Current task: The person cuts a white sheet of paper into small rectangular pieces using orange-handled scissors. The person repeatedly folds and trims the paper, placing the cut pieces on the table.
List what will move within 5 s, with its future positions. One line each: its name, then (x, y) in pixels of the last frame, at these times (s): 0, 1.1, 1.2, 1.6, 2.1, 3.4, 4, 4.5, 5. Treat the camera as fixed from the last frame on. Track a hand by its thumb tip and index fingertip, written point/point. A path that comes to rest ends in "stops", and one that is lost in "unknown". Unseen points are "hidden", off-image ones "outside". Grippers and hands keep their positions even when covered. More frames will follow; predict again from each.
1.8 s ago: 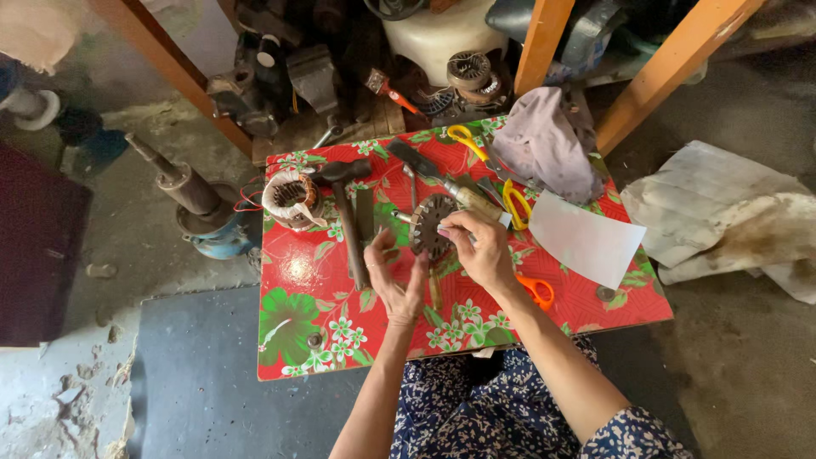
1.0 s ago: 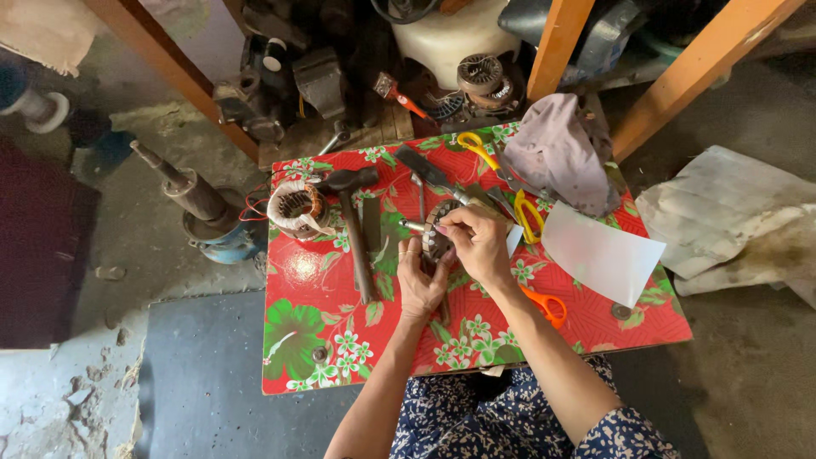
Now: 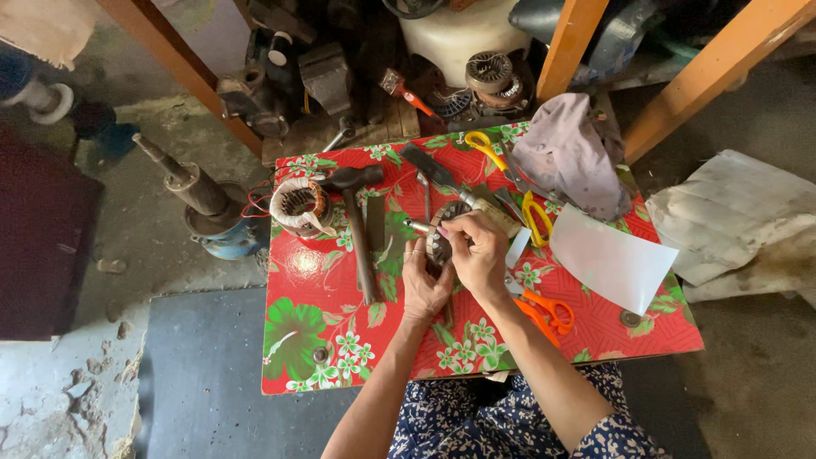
small folded white paper piece: (440, 228) (441, 230) (439, 230) (442, 227) (444, 225) hidden (466, 242) (464, 245) (471, 235)
left hand: (453, 262)/(433, 243) (453, 261)/(435, 241) (452, 262)/(436, 240) (454, 260)/(435, 234) (450, 260)/(435, 237) (446, 258)/(432, 248) (455, 258)/(423, 230) (468, 259)/(456, 245) (466, 244)/(467, 242)
right hand: (448, 227)/(448, 225) (451, 233)/(447, 222) (452, 233)/(445, 220) (452, 232)/(448, 218) (451, 234)/(448, 224) (444, 233)/(450, 234) (473, 233)/(475, 229) (470, 241)/(466, 232) (480, 241)/(481, 237)

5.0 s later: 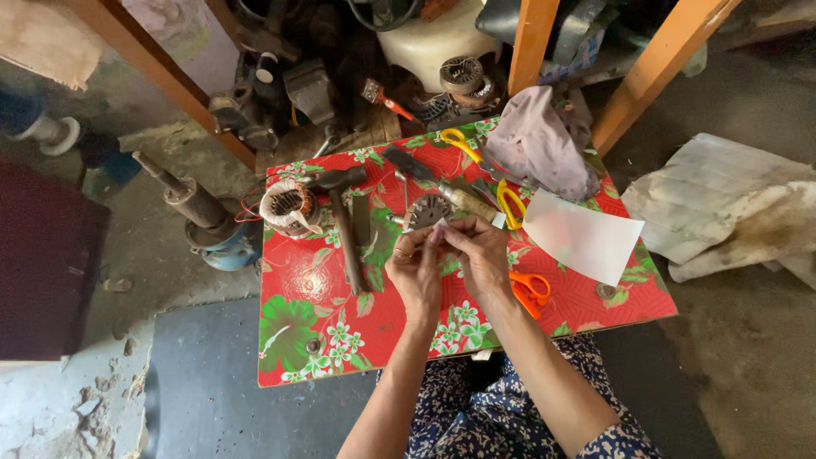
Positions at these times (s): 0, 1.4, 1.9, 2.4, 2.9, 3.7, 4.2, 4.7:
slotted round metal stator with shaft: (428, 217) (428, 217) (428, 217) (416, 230) stops
small folded white paper piece: (440, 224) (415, 224) (415, 225) (412, 221) (412, 219) (410, 222) (409, 224) hidden
left hand: (435, 232)/(437, 230) (409, 218)/(414, 224) (404, 243)/(383, 227) (424, 241)/(407, 232) (425, 241)/(407, 230) (423, 243)/(405, 227) (423, 241)/(405, 229) (420, 242)/(403, 234)
right hand: (448, 230)/(449, 226) (421, 226)/(419, 216) (422, 221)/(421, 220) (425, 217)/(420, 215) (420, 216)/(420, 212) (421, 216)/(420, 214) (418, 216)/(421, 213) (422, 227)/(414, 214)

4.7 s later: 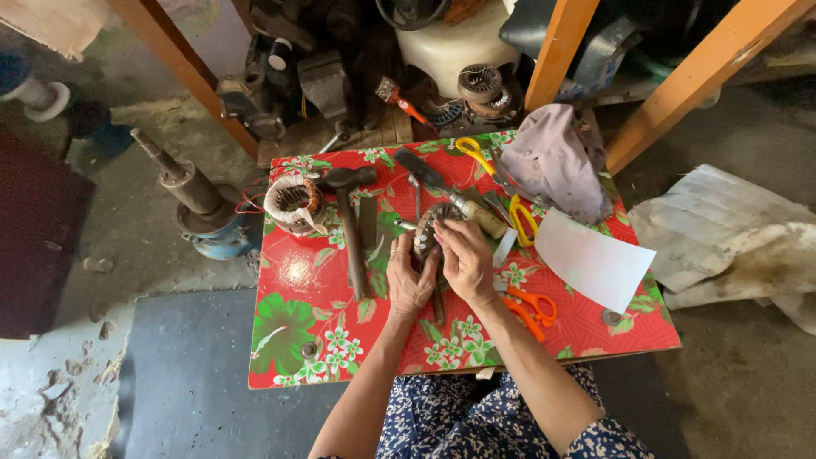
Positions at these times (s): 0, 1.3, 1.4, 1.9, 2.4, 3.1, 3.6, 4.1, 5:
left hand: (436, 249)/(419, 239) (437, 260)/(424, 219) (436, 260)/(425, 216) (438, 258)/(424, 219) stops

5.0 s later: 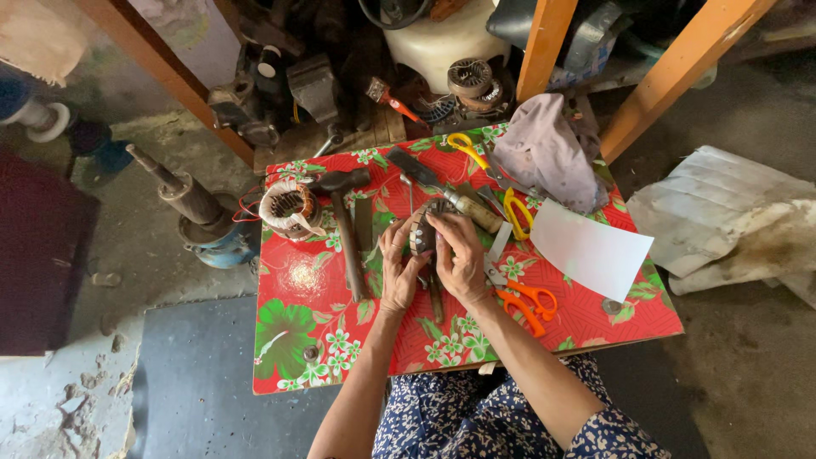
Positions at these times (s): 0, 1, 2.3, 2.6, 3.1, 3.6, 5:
right hand: (440, 232)/(430, 214) (441, 234)/(432, 223) (440, 233)/(436, 225) (439, 233)/(440, 218) (434, 232)/(435, 220) (429, 222)/(432, 219) (424, 224)/(429, 226)

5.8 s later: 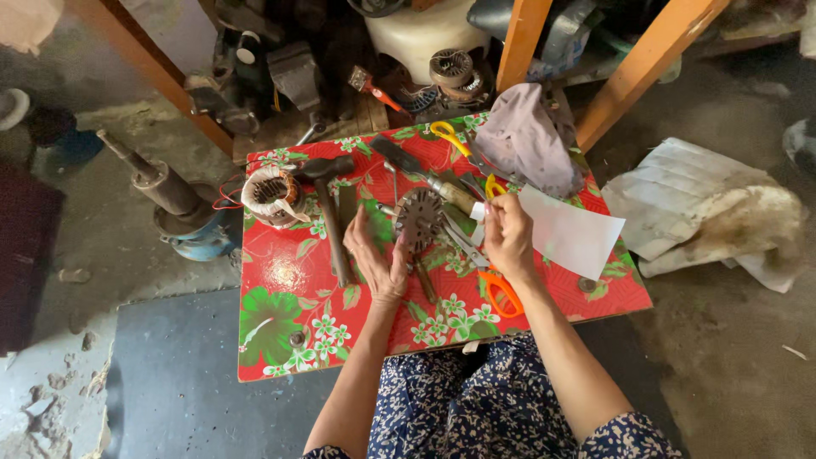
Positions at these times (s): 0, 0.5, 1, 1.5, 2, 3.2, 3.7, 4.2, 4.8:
small folded white paper piece: (478, 210) (451, 253) hidden hidden hidden hidden hidden hidden hidden
white paper strip: (478, 233) (478, 233) (475, 220) (462, 229) (454, 231) (453, 227) (451, 225) (466, 232) (475, 236)
left hand: (402, 234)/(359, 208) (445, 247)/(447, 253) (442, 247)/(443, 247) (448, 246)/(448, 245) (451, 243)/(451, 244) (451, 244)/(453, 241) (451, 241)/(452, 244) (458, 247)/(459, 254) (463, 259)/(461, 244)
right hand: (485, 207)/(490, 209) (467, 245)/(471, 243) (472, 229)/(481, 236) (466, 241)/(462, 236) (463, 242)/(458, 239) (460, 248)/(463, 234) (460, 250)/(472, 221) (462, 244)/(464, 242) (473, 237)/(474, 230)

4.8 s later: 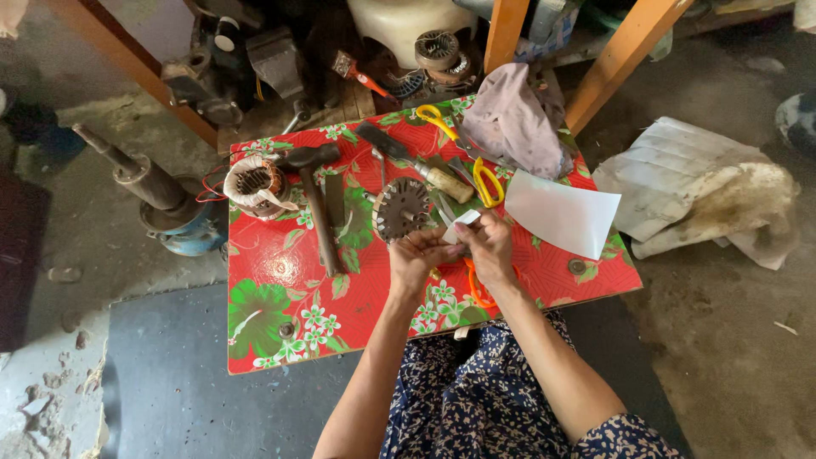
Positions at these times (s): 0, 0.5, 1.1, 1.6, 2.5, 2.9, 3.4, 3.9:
orange-handled scissors: (474, 278) (474, 278) (474, 278) (474, 278) (474, 278) (463, 267) (463, 267) (493, 286)
left hand: (450, 249)/(447, 233) (442, 233)/(444, 231) (425, 228)/(440, 234) (447, 233)/(446, 232) (433, 229)/(435, 233) (432, 227)/(434, 232) stops
right hand: (459, 227)/(460, 220) (456, 224)/(458, 219) (451, 231)/(452, 223) (453, 230)/(452, 223) (475, 248)/(483, 232) (478, 284)/(487, 258) (486, 292)/(490, 260) (497, 307)/(503, 291)

